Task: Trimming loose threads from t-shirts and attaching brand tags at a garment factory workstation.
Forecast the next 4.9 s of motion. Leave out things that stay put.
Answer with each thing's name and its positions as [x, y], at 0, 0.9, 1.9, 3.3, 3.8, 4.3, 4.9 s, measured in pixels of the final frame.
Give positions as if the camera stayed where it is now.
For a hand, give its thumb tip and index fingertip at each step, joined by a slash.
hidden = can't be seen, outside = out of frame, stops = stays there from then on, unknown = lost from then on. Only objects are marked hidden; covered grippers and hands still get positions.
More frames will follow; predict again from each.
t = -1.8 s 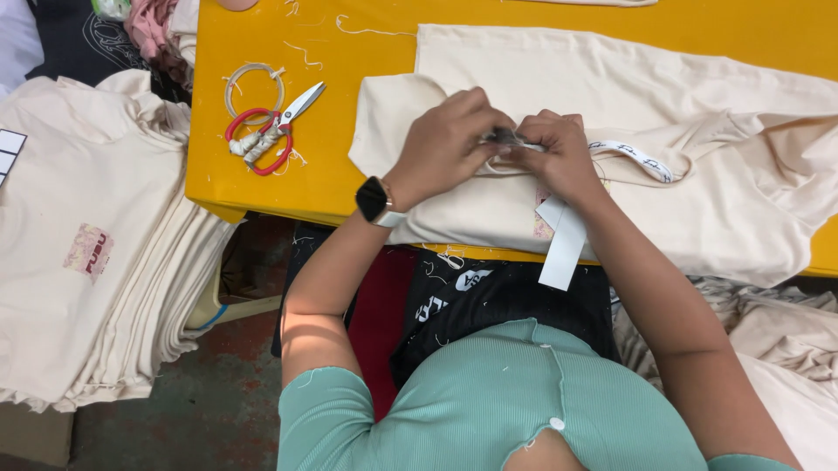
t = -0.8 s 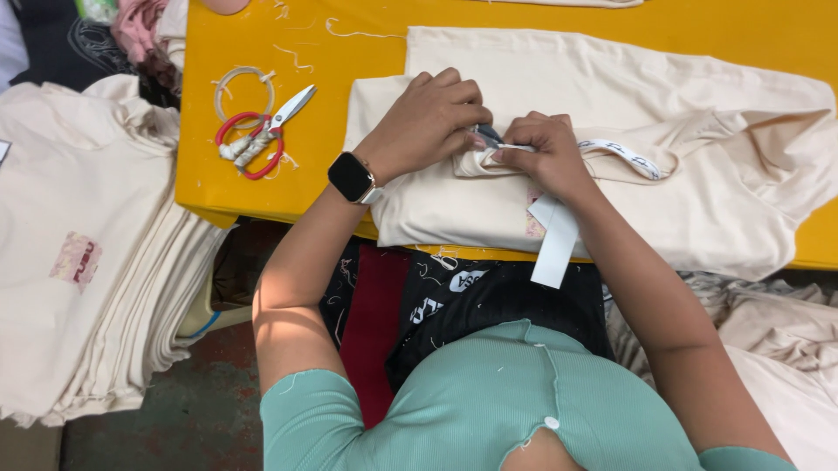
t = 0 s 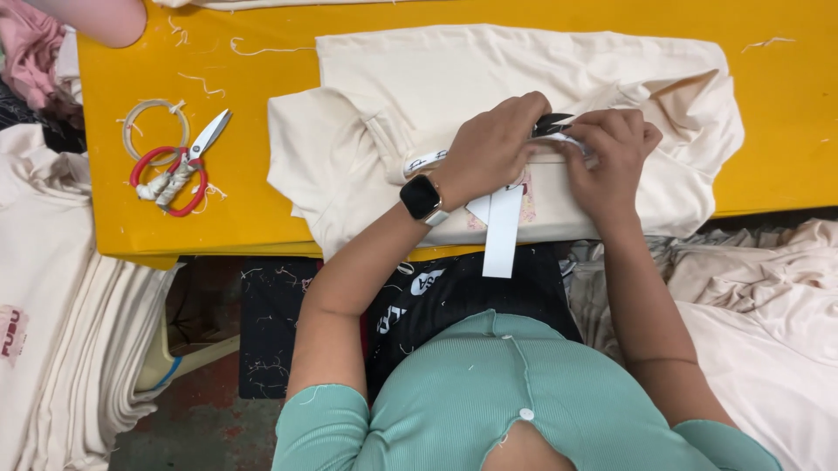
cream FUBU t-shirt: [504, 111] [505, 111] [501, 107] [524, 105] [521, 105] [506, 135] [506, 135]
black thread snips: [547, 124] [569, 135] [546, 127] [556, 159] [556, 158] [243, 137] [239, 149]
left hand: [540, 145]/[542, 121] [544, 132]/[563, 129] [556, 138]/[547, 128] [558, 164]/[554, 152] [555, 160]/[552, 146] [242, 149]/[229, 124] [581, 189]/[579, 168]
right hand: [552, 140]/[562, 132] [552, 150]/[561, 146] [552, 148]/[563, 141] [573, 155]/[581, 162] [567, 153]/[578, 160] [571, 169]/[589, 147] [657, 80]/[651, 67]

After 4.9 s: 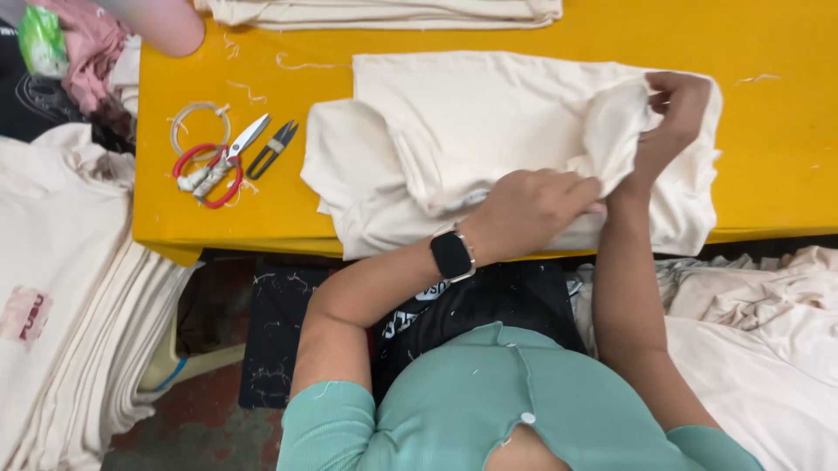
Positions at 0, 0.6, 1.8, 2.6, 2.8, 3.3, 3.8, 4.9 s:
cream FUBU t-shirt: [517, 147] [521, 153] [542, 161] [525, 161] [531, 163] [549, 134] [522, 150] [520, 140]
left hand: [585, 195]/[583, 177] [528, 93]/[506, 80] [432, 186]/[441, 178] [385, 143]/[386, 116] [409, 162]/[407, 140] [381, 46]/[337, 44] [389, 82]/[373, 77] [481, 83]/[469, 55]
right hand: [652, 101]/[646, 90] [610, 141]/[557, 135] [469, 176]/[461, 175] [463, 216]/[461, 211] [505, 207]/[550, 161] [707, 33]/[727, 9] [469, 57]/[486, 26] [482, 43]/[477, 9]

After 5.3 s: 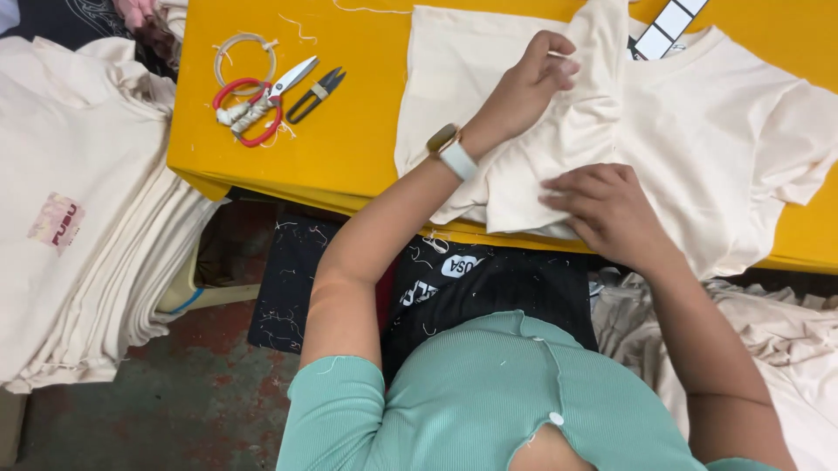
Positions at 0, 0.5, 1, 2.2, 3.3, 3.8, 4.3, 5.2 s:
cream FUBU t-shirt: [615, 137] [622, 138] [622, 140] [616, 145] [614, 141] [663, 132] [604, 117] [694, 141]
red-handled scissors: [262, 103] [262, 103] [262, 103] [262, 103] [262, 103] [262, 103] [268, 87] [526, 152]
left hand: [568, 65]/[570, 57] [575, 204]/[585, 163] [466, 169]/[474, 152] [516, 196]/[525, 156] [528, 264]/[512, 246] [577, 132]/[580, 80] [248, 112]/[244, 85] [523, 196]/[525, 140]
right hand: [565, 215]/[547, 201] [586, 207]/[577, 206] [639, 179]/[615, 161] [757, 157]/[703, 193] [639, 214]/[622, 215] [654, 134]/[637, 109] [667, 70]/[708, 16] [615, 140]/[682, 83]

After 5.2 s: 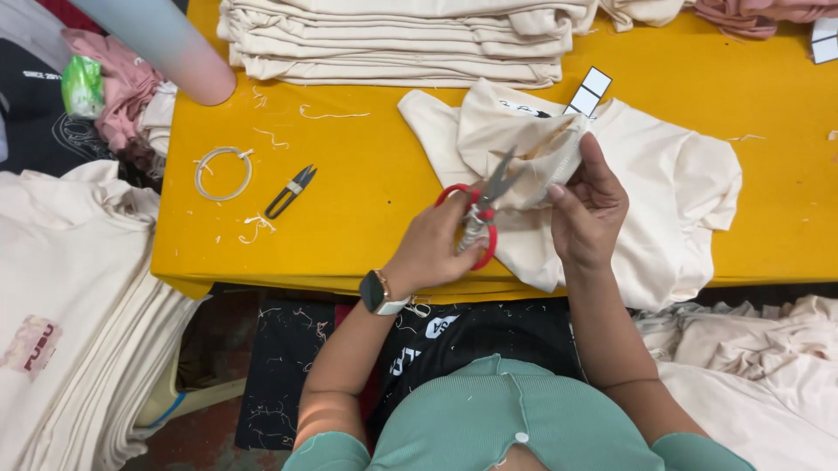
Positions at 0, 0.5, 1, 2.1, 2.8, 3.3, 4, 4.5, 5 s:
red-handled scissors: [479, 209] [514, 214] [516, 213] [514, 221] [511, 217] stops
left hand: [485, 247]/[478, 200] [501, 250]/[507, 209] [500, 249]/[511, 212] [497, 258]/[508, 225] [495, 255]/[499, 215] [497, 253]/[503, 212] stops
right hand: [553, 190]/[593, 140] [553, 199]/[597, 150] [552, 199]/[595, 151] [569, 188]/[584, 167] [553, 193]/[595, 148] [562, 186]/[584, 160] [545, 194]/[581, 142] stops

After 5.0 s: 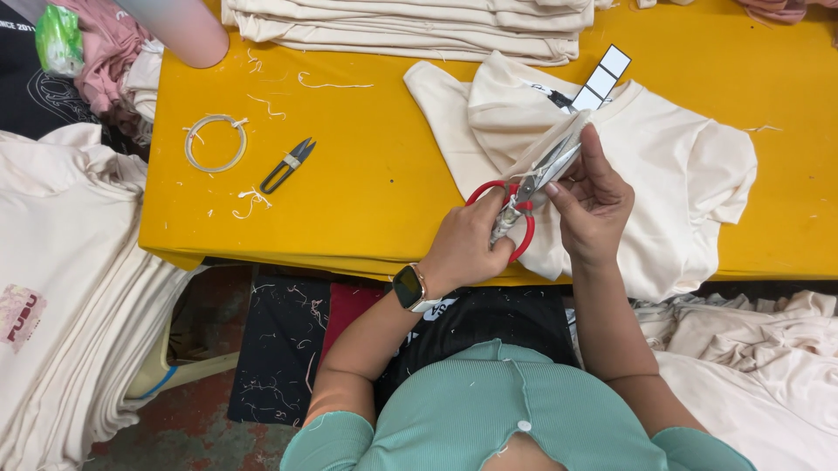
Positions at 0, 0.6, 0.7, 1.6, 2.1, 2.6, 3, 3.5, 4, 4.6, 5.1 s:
cream FUBU t-shirt: [631, 167] [631, 168] [631, 169] [624, 177] [626, 178] [623, 177] [623, 178] [618, 178] [617, 180] [543, 171] [549, 167]
red-handled scissors: [519, 201] [521, 201] [522, 200] [510, 152] [480, 148] [460, 171] [455, 188] [465, 207] [461, 198] [268, 126] [265, 155]
left hand: [502, 241]/[511, 198] [504, 242]/[512, 202] [506, 242]/[514, 202] [526, 170]/[513, 154] [502, 179]/[498, 156] [508, 180]/[486, 167] [477, 200]/[464, 182] [449, 234]/[455, 195] [461, 220]/[455, 192] [275, 147]/[257, 127] [635, 211]/[643, 153]
right hand: [549, 185]/[592, 132] [553, 182]/[589, 138] [553, 183]/[590, 137] [533, 182]/[570, 130] [530, 180]/[571, 133] [525, 179]/[568, 133] [531, 177]/[573, 131] [523, 179]/[572, 131] [518, 178]/[567, 133] [759, 166]/[763, 151] [727, 167]/[741, 155]

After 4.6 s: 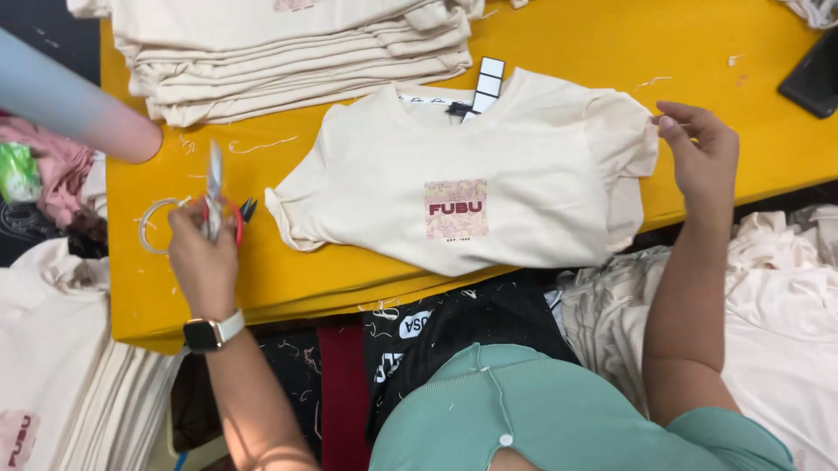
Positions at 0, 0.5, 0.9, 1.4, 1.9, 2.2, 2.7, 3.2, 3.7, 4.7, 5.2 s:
red-handled scissors: [212, 205] [216, 231] [216, 231] [216, 231] [216, 231] [216, 231] [216, 231] [217, 219] [185, 211] [414, 229] [244, 230]
left hand: [224, 221]/[203, 208] [563, 191]/[554, 138] [550, 174]/[541, 140] [415, 186]/[404, 151] [454, 221]/[458, 215] [451, 204]/[454, 206] [439, 204]/[444, 199] [243, 223]/[222, 218] [206, 234]/[172, 222] [382, 247]/[397, 237] [388, 219]/[381, 194]
right hand: [657, 122]/[657, 108] [633, 130]/[641, 116] [676, 136]/[672, 78] [525, 186]/[514, 156] [470, 258]/[470, 232] [469, 243]/[461, 230] [502, 256]/[501, 246] [490, 241]/[483, 244] [495, 227]/[490, 230] [506, 225]/[503, 228] [482, 220]/[489, 218]

